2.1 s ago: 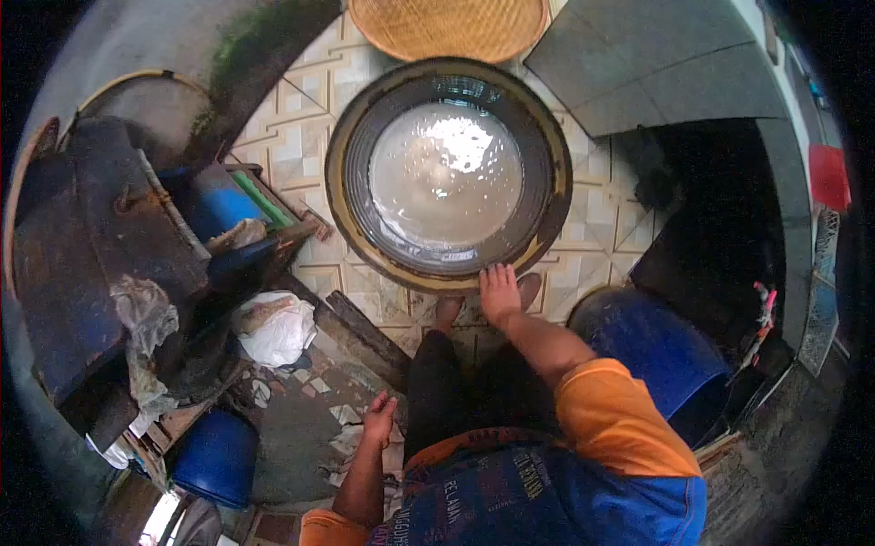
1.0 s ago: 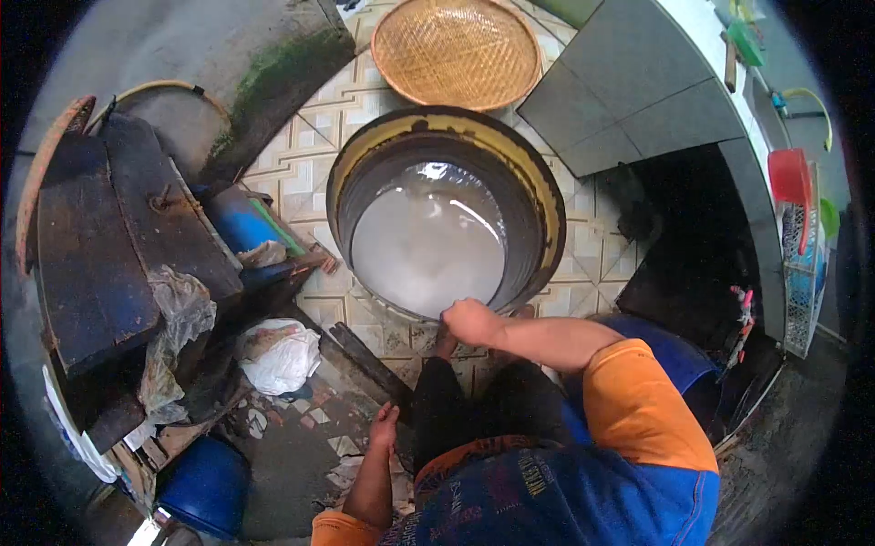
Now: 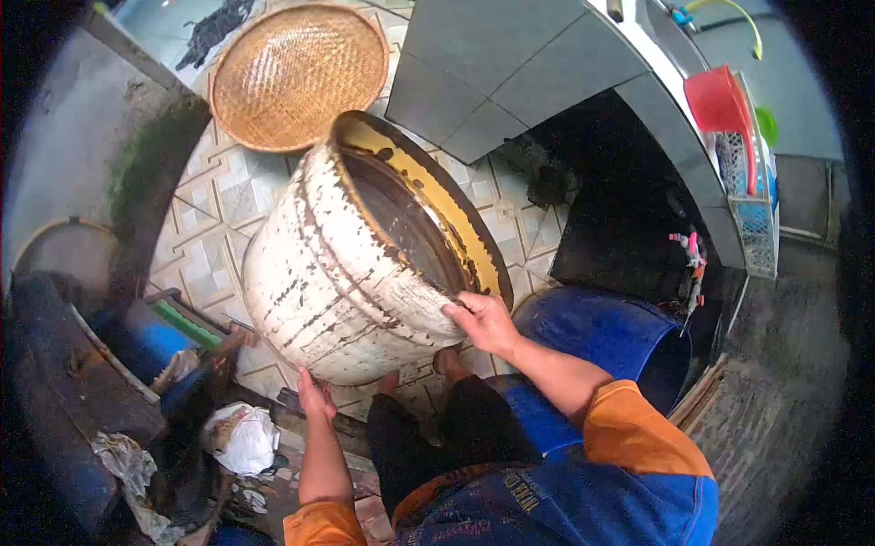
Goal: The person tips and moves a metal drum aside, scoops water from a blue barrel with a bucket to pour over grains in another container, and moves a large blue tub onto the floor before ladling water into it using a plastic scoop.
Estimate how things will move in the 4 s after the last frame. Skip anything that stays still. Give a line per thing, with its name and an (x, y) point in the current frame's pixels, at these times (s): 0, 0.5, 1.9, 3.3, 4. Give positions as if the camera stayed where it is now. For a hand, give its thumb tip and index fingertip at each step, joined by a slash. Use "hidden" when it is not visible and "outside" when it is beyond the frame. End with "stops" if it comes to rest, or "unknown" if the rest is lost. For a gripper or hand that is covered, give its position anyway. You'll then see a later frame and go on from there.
rusty white metal drum: (369, 257) (593, 264) (662, 252) (628, 277) (759, 350)
left hand: (297, 364)/(308, 361) (488, 309)/(488, 325) (679, 298)/(674, 312) (539, 327)/(531, 335) (790, 366)/(784, 371)
right hand: (448, 306)/(455, 310) (658, 246)/(650, 257) (672, 247)/(667, 262) (687, 267)/(683, 275) (782, 357)/(776, 362)

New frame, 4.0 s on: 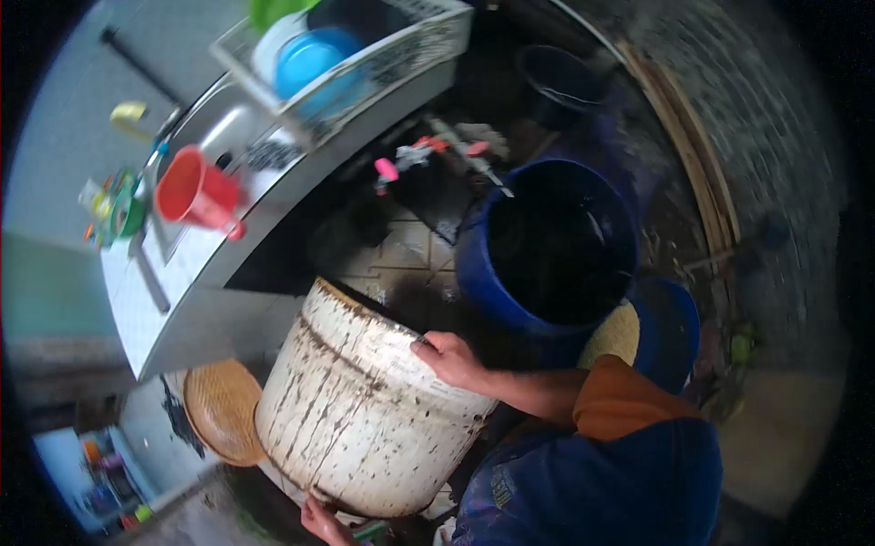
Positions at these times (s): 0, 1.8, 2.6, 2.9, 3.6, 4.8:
rusty white metal drum: (366, 403) hidden outside outside outside outside

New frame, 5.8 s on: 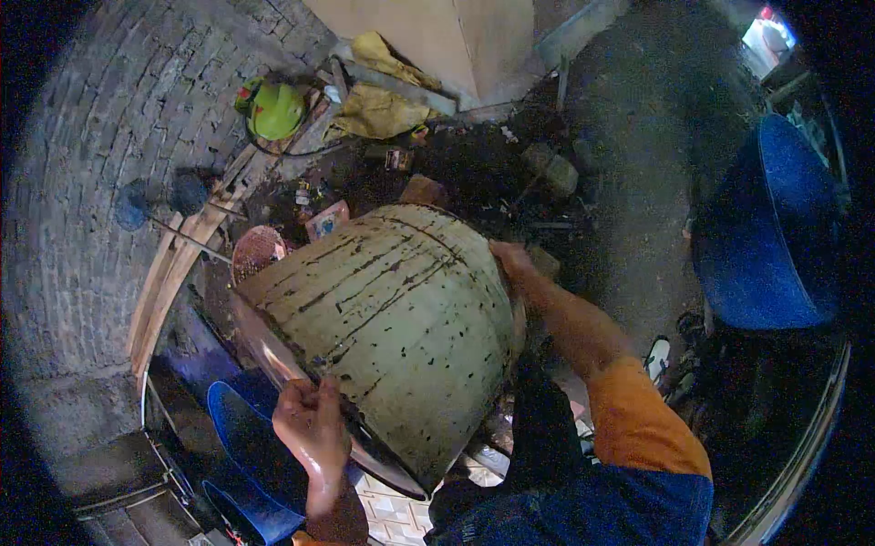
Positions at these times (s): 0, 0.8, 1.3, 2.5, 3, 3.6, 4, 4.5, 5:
rusty white metal drum: (383, 341) (402, 310) (389, 317) (340, 415) stops
left hand: (328, 376)/(323, 394) (388, 248)/(376, 260) (435, 259)/(412, 267) outside outside outside outside outside outside
right hand: (487, 238)/(479, 247) (524, 385)/(535, 367) (523, 382)/(530, 372) (542, 458)/(541, 445) (435, 483)/(439, 473) (356, 516)/(366, 510) (330, 501)/(338, 494) (283, 521)/(279, 512) outside

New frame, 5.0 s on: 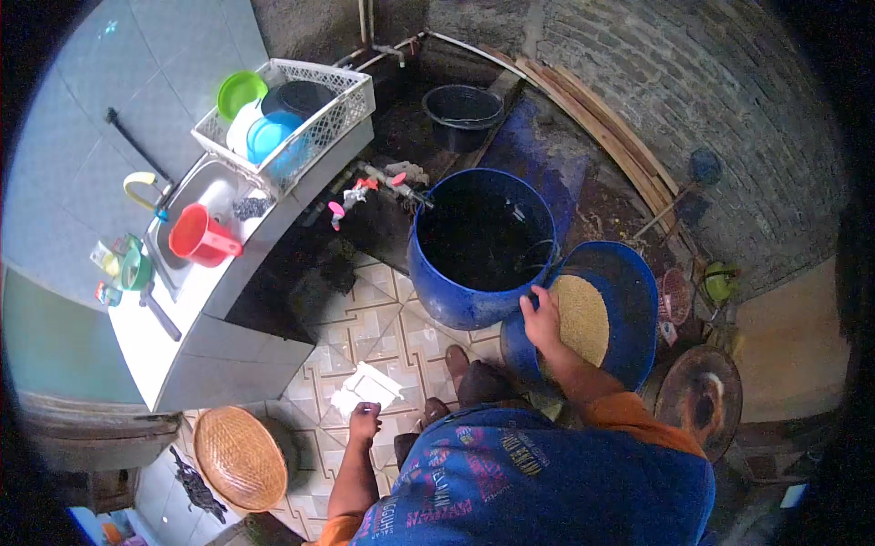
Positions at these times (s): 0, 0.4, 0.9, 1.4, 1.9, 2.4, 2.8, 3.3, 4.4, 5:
black bucket with wire handle: (462, 116) (462, 116) (464, 108) (463, 99) (485, 209) (483, 227) (483, 234) (470, 241) (488, 217) (512, 285)
left hand: (379, 401)/(376, 406) (339, 401)/(338, 406) (332, 377)/(331, 387) (329, 358)/(329, 364) (338, 340)/(337, 348) (330, 353)/(328, 357) (320, 370)/(322, 378) (329, 359)/(327, 362) (368, 273)/(370, 279) (491, 261)/(481, 254)
right hand: (526, 295)/(537, 283) (493, 158)/(509, 156) (478, 103)/(501, 108) (494, 105)/(504, 96) (538, 189)/(532, 166) (501, 221)/(496, 203) (480, 239)/(476, 227) (472, 238)/(477, 242) (537, 168)/(530, 194) (619, 241)/(606, 261)

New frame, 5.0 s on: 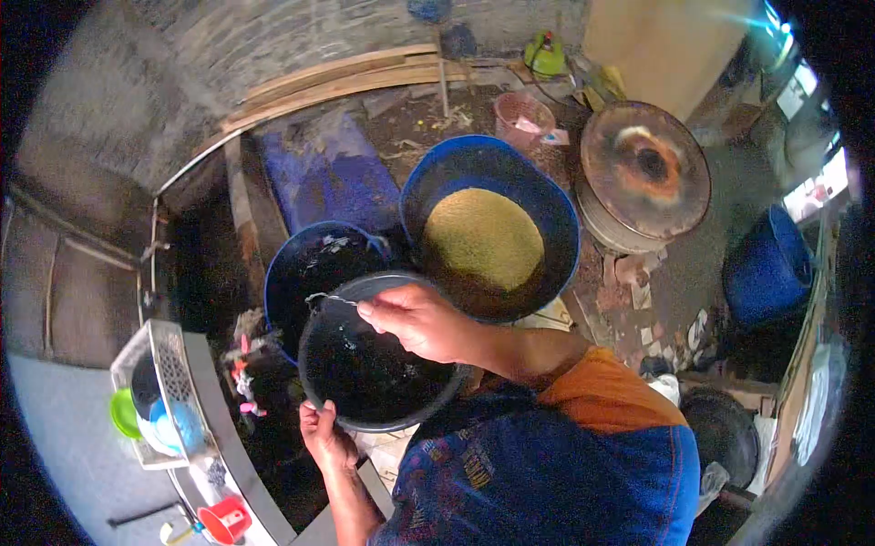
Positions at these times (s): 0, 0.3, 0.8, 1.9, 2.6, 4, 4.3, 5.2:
black bucket with wire handle: (380, 352) (446, 266) (445, 212) (415, 185) (305, 302) (317, 323) (322, 319) (323, 278)
left hand: (331, 399)/(322, 400) (379, 301)/(365, 309) (416, 202)/(399, 203) (377, 202)/(366, 203) (298, 403)/(291, 397) (308, 443)/(305, 438) (312, 437)/(307, 431) (290, 337)/(278, 335)
right hand: (363, 305)/(379, 329) (468, 201)/(467, 229) (501, 178)/(487, 190) (475, 151)/(455, 162) (319, 249)/(316, 234) (332, 315)/(313, 294) (310, 313)/(320, 304) (279, 223)/(295, 246)

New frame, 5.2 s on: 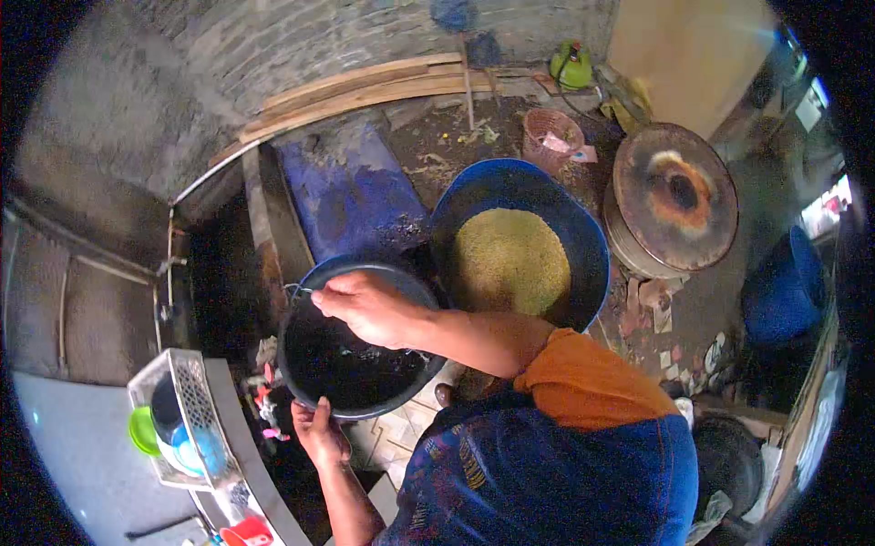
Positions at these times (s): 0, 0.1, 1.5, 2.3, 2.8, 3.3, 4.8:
black bucket with wire handle: (361, 341) (373, 332) (463, 215) (367, 269) (321, 354) (330, 355) (244, 304)
left hand: (326, 394)/(314, 392) (332, 382)/(319, 381) (548, 219)/(537, 219) (313, 330)/(300, 325) (301, 427)/(287, 428) (314, 448)/(313, 441) outside/(261, 543)
right hand: (315, 292)/(332, 313) (336, 274)/(349, 298) (489, 222)/(479, 222) (542, 246)/(543, 241) (474, 309)/(471, 306) (379, 337)/(371, 335) (254, 303)/(273, 299)

